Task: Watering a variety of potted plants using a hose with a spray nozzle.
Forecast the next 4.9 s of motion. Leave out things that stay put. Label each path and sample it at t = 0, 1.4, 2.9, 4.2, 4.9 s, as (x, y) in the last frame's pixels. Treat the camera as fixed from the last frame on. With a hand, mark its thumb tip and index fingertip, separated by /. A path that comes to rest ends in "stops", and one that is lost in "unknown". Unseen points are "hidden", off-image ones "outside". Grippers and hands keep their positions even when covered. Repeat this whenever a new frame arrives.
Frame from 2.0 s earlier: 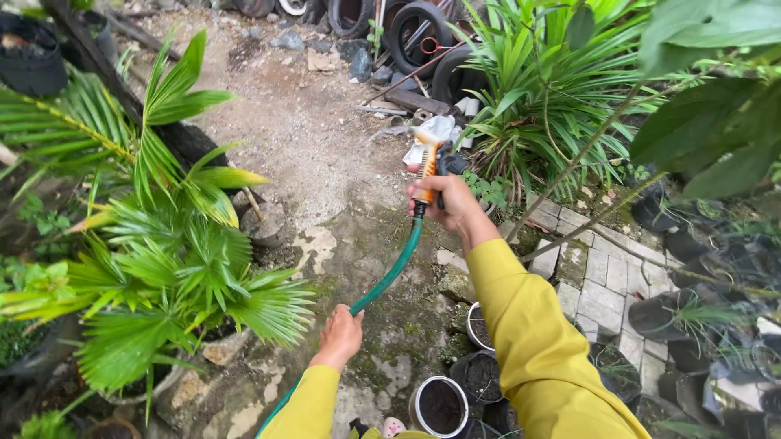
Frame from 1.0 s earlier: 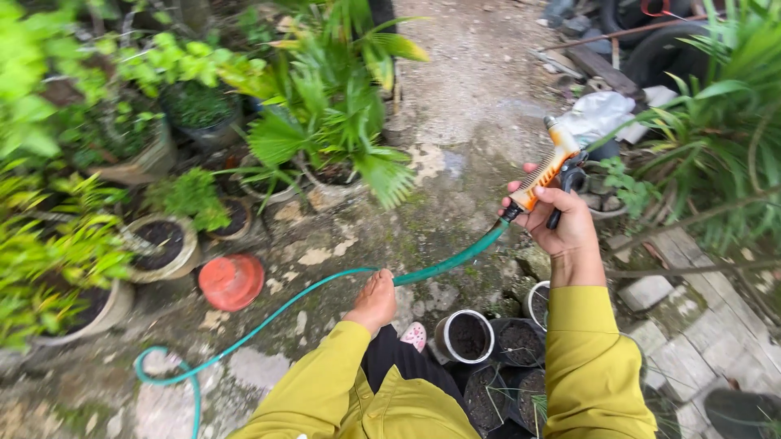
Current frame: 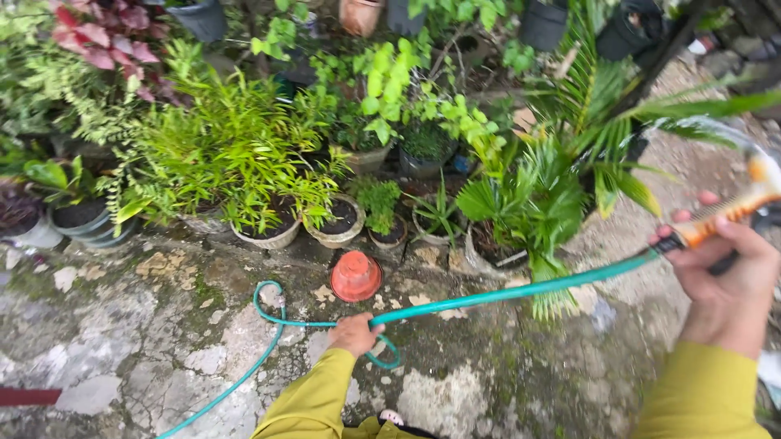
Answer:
orange and white spray nozzle: (730, 210) (293, 129) outside outside outside
green garden hose: (439, 306) (168, 268) (26, 108) (73, 122) (19, 73)
left hand: (384, 331)/(375, 326) (65, 257)/(88, 255) outside (5, 127)/(7, 139) outside
right hand: (722, 227)/(708, 206) (297, 122)/(289, 112) outside outside outside

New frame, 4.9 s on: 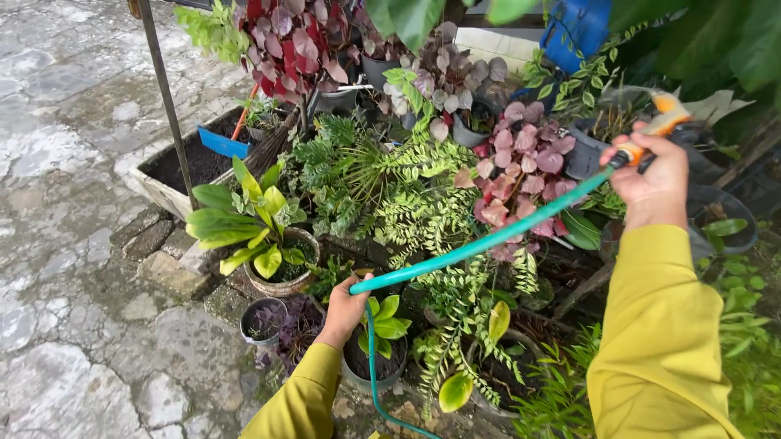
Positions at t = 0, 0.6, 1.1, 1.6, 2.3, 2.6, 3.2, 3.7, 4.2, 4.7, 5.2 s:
orange and white spray nozzle: (649, 132) (546, 165) (524, 198) (553, 229) (600, 340) (583, 338) (482, 216) (362, 185) (337, 170) (333, 149) (303, 160)
green garden hose: (433, 263) (378, 241) (380, 262) (381, 262) (396, 320) (378, 342) (285, 282) (181, 238) (172, 234) (190, 201) (184, 194)
left hand: (373, 277)/(368, 294) (321, 261)/(323, 270) (309, 243)/(322, 255) (319, 248)/(327, 265) (338, 311)/(341, 321) (317, 331)/(313, 348) (200, 297)/(217, 312) (89, 247)/(96, 268) (95, 237)/(89, 256) (132, 207)/(133, 218) (125, 199)/(134, 201)
right hand: (644, 129)/(644, 120) (534, 158)/(536, 155) (521, 197)/(514, 193) (548, 225)/(546, 219) (607, 329)/(603, 324) (587, 330)/(581, 324) (476, 225)/(477, 207) (354, 187)/(359, 177) (331, 172)/(336, 162) (332, 148)/(335, 143) (308, 155)/(305, 151)

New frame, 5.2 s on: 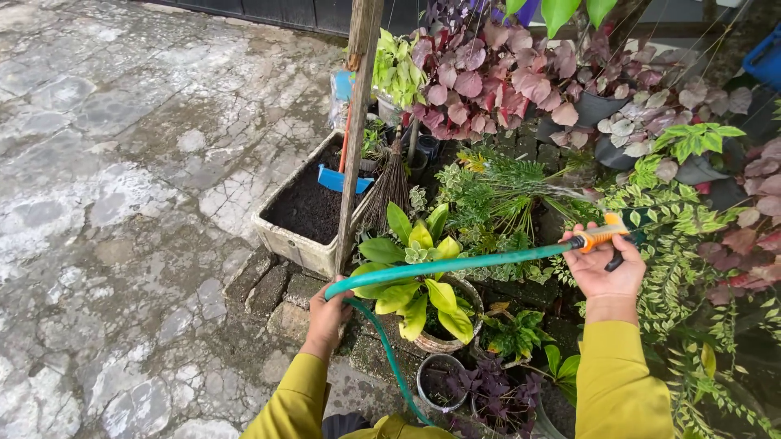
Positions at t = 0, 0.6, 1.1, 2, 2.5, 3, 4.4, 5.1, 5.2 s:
orange and white spray nozzle: (600, 234) (545, 289) (494, 302) outside (621, 403) (570, 329) (721, 145) (576, 295) (574, 287)
green garden hose: (409, 271) (366, 268) (352, 299) (446, 335) (417, 364) (384, 333) (432, 290) (339, 338) (342, 357)
left hand: (344, 283)/(350, 283) (305, 269)/(311, 278) (302, 270)/(306, 291) (382, 313)/(384, 327) (356, 318)/(360, 334) (318, 321)/(323, 337) (309, 330)/(307, 347) (201, 296)/(210, 279) (223, 320)/(226, 310)
right hand: (620, 231)/(595, 221) (564, 286)/(543, 277) (521, 303)/(493, 288) outside/(694, 422) (664, 422)/(618, 383) (603, 360)/(559, 312) (744, 120)/(714, 126) (564, 309)/(568, 293) (558, 305)/(567, 284)

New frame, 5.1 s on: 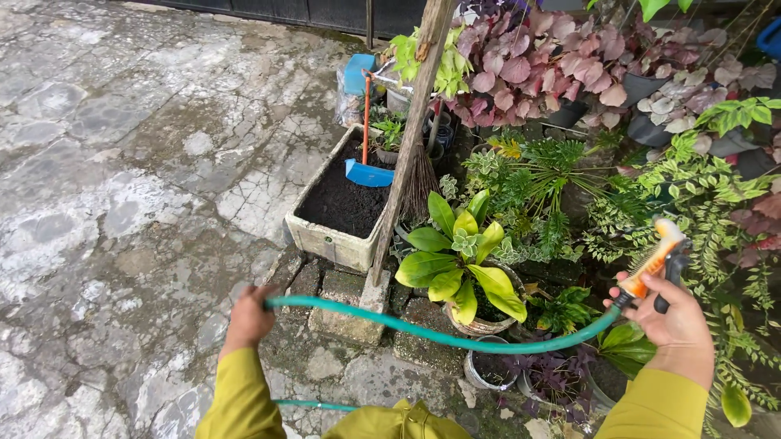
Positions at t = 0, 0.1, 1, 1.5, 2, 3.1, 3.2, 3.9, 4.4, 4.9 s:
orange and white spray nozzle: (655, 260) (655, 252) (529, 228) (523, 217) (537, 231) (596, 247) (584, 251) (554, 217) (538, 60) (532, 47)
green garden hose: (409, 328) (410, 347) (413, 265) (458, 258) (488, 260) (577, 290) (573, 294) (529, 238) (497, 111) (499, 120)
left hand: (268, 302)/(274, 284) (289, 324)/(289, 314) (361, 271)/(363, 274) (455, 229)/(454, 235) (482, 252)/(480, 256) (569, 289)/(560, 275) (567, 287)/(559, 277) (511, 231)/(501, 234) (478, 147)/(468, 140) (473, 145)/(464, 141)
right hand: (648, 274)/(642, 259) (645, 270)/(644, 251) (510, 249)/(522, 239) (501, 232)/(505, 232) (523, 253)/(534, 245) (588, 272)/(594, 266) (581, 277)/(582, 271) (551, 238)/(552, 232) (530, 91)/(536, 83) (531, 77)/(534, 71)

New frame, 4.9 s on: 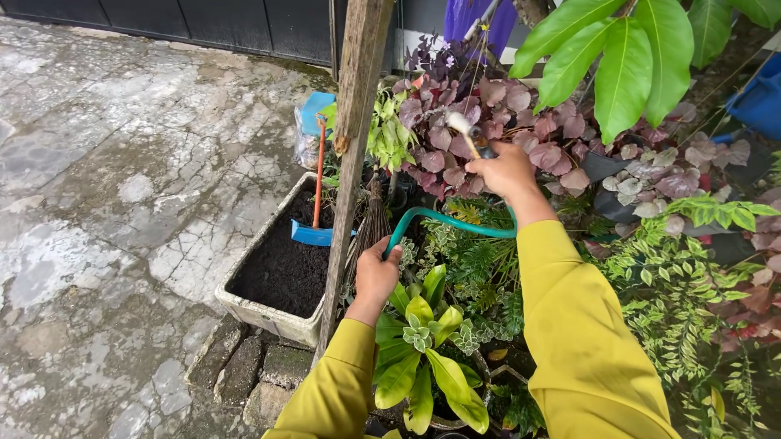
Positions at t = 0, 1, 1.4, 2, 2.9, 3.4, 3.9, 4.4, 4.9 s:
orange and white spray nozzle: (469, 137) (554, 149) (575, 214) (611, 265) (588, 276) (516, 313) (535, 346) (586, 394) (534, 386)
green garden hose: (433, 216) (469, 236) (502, 299) (531, 376) (511, 386) (486, 421) (469, 405) (473, 424) (453, 398)
left hand: (400, 247)/(393, 237) (427, 258)/(420, 249) (457, 307)/(448, 298) (472, 392)/(460, 377) (446, 403)/(435, 387) (430, 407)/(421, 397) (418, 395)/(410, 387) (421, 407)/(412, 398) (400, 396)/(389, 386)
right hand: (468, 171)/(473, 162) (539, 181)/(548, 168) (571, 243)/(574, 237) (601, 296)/(604, 286) (575, 310)/(580, 300) (520, 345)/(525, 335) (521, 383)/(524, 365) (561, 422)/(566, 406) (515, 425)/(524, 396)

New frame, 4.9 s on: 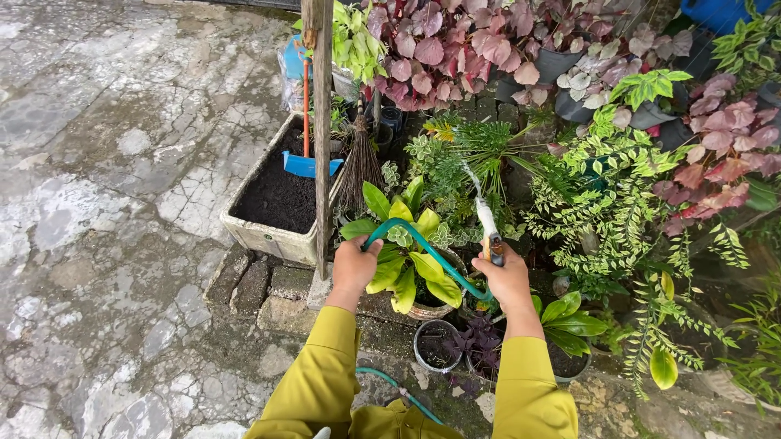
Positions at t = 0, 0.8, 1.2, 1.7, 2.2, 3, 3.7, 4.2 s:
orange and white spray nozzle: (489, 232) (499, 228) (515, 200) (533, 150) (574, 116) (557, 207) (541, 186) (475, 40)
green garden hose: (423, 244) (467, 224) (501, 218) (510, 187) (510, 229) (523, 267) (501, 219) (436, 119)
left hand: (381, 242)/(372, 240) (454, 240)/(451, 241) (500, 228)/(497, 231) (510, 154)/(503, 166) (544, 136)/(545, 142) (518, 239)/(525, 243) (483, 222)/(489, 226) (432, 129)/(438, 133)
right hand: (474, 261)/(482, 243) (488, 256)/(505, 237) (504, 228)/(512, 222) (518, 176)/(526, 181) (560, 156)/(569, 154) (554, 239)/(568, 240) (535, 213)/(548, 217) (475, 72)/(489, 65)

